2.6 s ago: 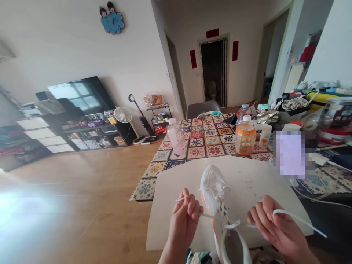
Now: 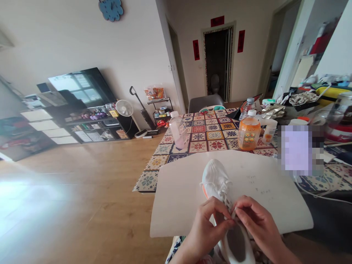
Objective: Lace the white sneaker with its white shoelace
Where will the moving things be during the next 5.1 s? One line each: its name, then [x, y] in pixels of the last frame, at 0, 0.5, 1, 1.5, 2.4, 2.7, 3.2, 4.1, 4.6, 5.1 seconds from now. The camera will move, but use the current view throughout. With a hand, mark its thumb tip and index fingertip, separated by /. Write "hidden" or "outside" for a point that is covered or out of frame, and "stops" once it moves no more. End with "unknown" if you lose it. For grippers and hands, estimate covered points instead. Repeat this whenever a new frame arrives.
white shoelace: [232, 215] [231, 217] [228, 213] [229, 214] [231, 220] [232, 222] [229, 218] [234, 214] [237, 237] [234, 236]
left hand: [235, 222]/[228, 224] [235, 222]/[229, 222] [230, 214]/[224, 217] [230, 209]/[223, 213] [233, 229]/[225, 220] [233, 230]/[229, 221] [233, 226]/[228, 229] outside [242, 244]/[238, 247] [234, 241]/[233, 246]
right hand: [237, 210]/[236, 217] [234, 218]/[231, 221] [238, 221]/[225, 222] [237, 236]/[237, 244] [237, 226]/[240, 233] outside [236, 227]/[234, 230] [278, 219]/[276, 226] [246, 244]/[237, 243] [242, 240]/[234, 241]

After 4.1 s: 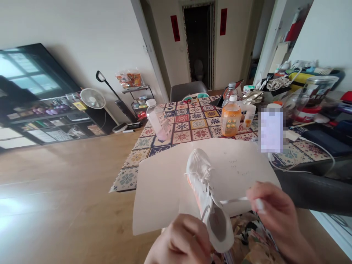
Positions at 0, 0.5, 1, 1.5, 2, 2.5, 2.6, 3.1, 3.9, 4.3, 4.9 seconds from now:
white shoelace: [216, 203] [219, 224] [215, 223] [214, 219] [215, 219] [211, 202] [211, 204] [212, 204] [212, 200] stops
left hand: outside [223, 230]/[219, 233] [215, 228]/[214, 234] [217, 229]/[212, 229] [210, 220]/[206, 224] [164, 184]/[161, 190] [171, 186]/[170, 192] [196, 202]/[196, 212] [205, 205]/[208, 208] [215, 209]/[211, 193] [212, 203]/[208, 206]
right hand: [255, 202]/[253, 207] [226, 230]/[219, 229] [223, 226]/[216, 229] [224, 231]/[214, 226] [231, 236]/[222, 238] [267, 209]/[264, 207] [257, 208]/[258, 209] [225, 204]/[231, 208] [224, 204]/[222, 205] [216, 205]/[216, 205] [216, 204]/[212, 196]

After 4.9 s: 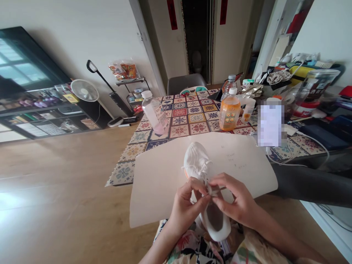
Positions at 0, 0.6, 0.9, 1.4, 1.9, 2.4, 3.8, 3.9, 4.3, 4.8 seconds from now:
white shoelace: [211, 192] [212, 196] [209, 194] [209, 195] [211, 200] [212, 204] [212, 219] [208, 200] [213, 197] [212, 209]
left hand: [209, 196]/[205, 199] [210, 196]/[212, 195] [206, 190]/[209, 192] [198, 178]/[203, 183] [213, 213]/[207, 199] [209, 206]/[207, 200] [180, 228]/[179, 229] [154, 241]/[161, 236] [192, 250]/[199, 255] [219, 221]/[207, 200]
right hand: [213, 197]/[209, 189] [215, 199]/[213, 198] [215, 204]/[212, 208] [217, 221]/[222, 224] [217, 201]/[216, 205] [232, 262]/outside [240, 220]/[243, 222] unknown

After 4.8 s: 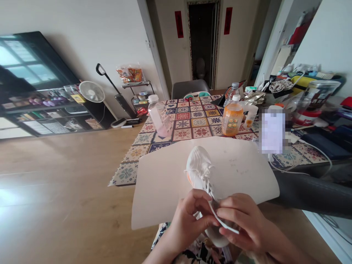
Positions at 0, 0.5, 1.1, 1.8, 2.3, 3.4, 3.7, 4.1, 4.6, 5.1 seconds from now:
white shoelace: [215, 213] [217, 213] [218, 218] [214, 213] [216, 212] [212, 200] [212, 201] [212, 200] [213, 197] [211, 195]
left hand: [221, 225]/[209, 204] [219, 221]/[211, 213] [220, 223]/[207, 193] [221, 219]/[218, 218] [219, 211]/[218, 219] [154, 193]/[157, 191] [168, 201]/[173, 201] [195, 201]/[195, 209] [207, 207]/[208, 212] [215, 203]/[210, 191]
right hand: [226, 226]/[217, 220] [226, 223]/[217, 215] [221, 221]/[214, 219] [225, 216]/[215, 215] [227, 218]/[219, 219] [271, 183]/[266, 188] [234, 201]/[234, 204] [235, 209]/[236, 211] [221, 198]/[220, 198] [213, 199]/[214, 201]

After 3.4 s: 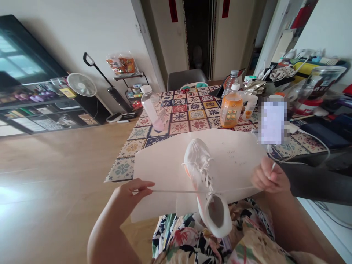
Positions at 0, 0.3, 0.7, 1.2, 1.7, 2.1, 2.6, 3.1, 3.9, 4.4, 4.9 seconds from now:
white shoelace: [210, 193] [210, 193] [210, 193] [210, 191] [208, 189] [213, 193] [211, 189] [213, 193] [209, 190] [211, 198] [214, 202]
left hand: [151, 188]/[154, 186] [165, 195]/[171, 195] [193, 194]/[193, 202] [205, 202]/[206, 206] [213, 197]/[207, 185] [215, 196]/[210, 198] [211, 193]/[212, 191] [208, 192]/[207, 196] [200, 178]/[200, 185] [214, 212]/[208, 198] [214, 208]/[209, 197]
right hand: [270, 175]/[264, 179] [232, 193]/[231, 196] [233, 201]/[233, 202] [219, 192]/[217, 191] [211, 193]/[212, 195] [215, 185]/[215, 189] [212, 190]/[211, 192] [211, 195]/[211, 195] [218, 212]/[218, 215] [216, 199]/[212, 200] [225, 233]/[225, 229]

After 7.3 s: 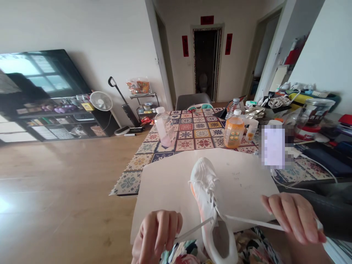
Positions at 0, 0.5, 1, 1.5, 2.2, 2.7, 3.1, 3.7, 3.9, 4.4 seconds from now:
white shoelace: [217, 216] [225, 214] [223, 229] [217, 227] [219, 224] [221, 225] [224, 215] [218, 216] [218, 216] [216, 214]
left hand: outside outside [228, 246]/[219, 238] [225, 238]/[231, 245] [220, 227]/[221, 237] [222, 229]/[220, 236] [201, 208]/[197, 214] [170, 193]/[169, 181] [182, 200]/[187, 192] [193, 225]/[190, 233]
right hand: [321, 245]/[309, 247] [251, 227]/[247, 211] [228, 250]/[222, 245] [230, 222]/[230, 212] [225, 230]/[221, 226] [231, 232]/[218, 226] [252, 222]/[250, 225] [271, 224]/[268, 231] [236, 214]/[240, 225] [239, 228]/[241, 229]

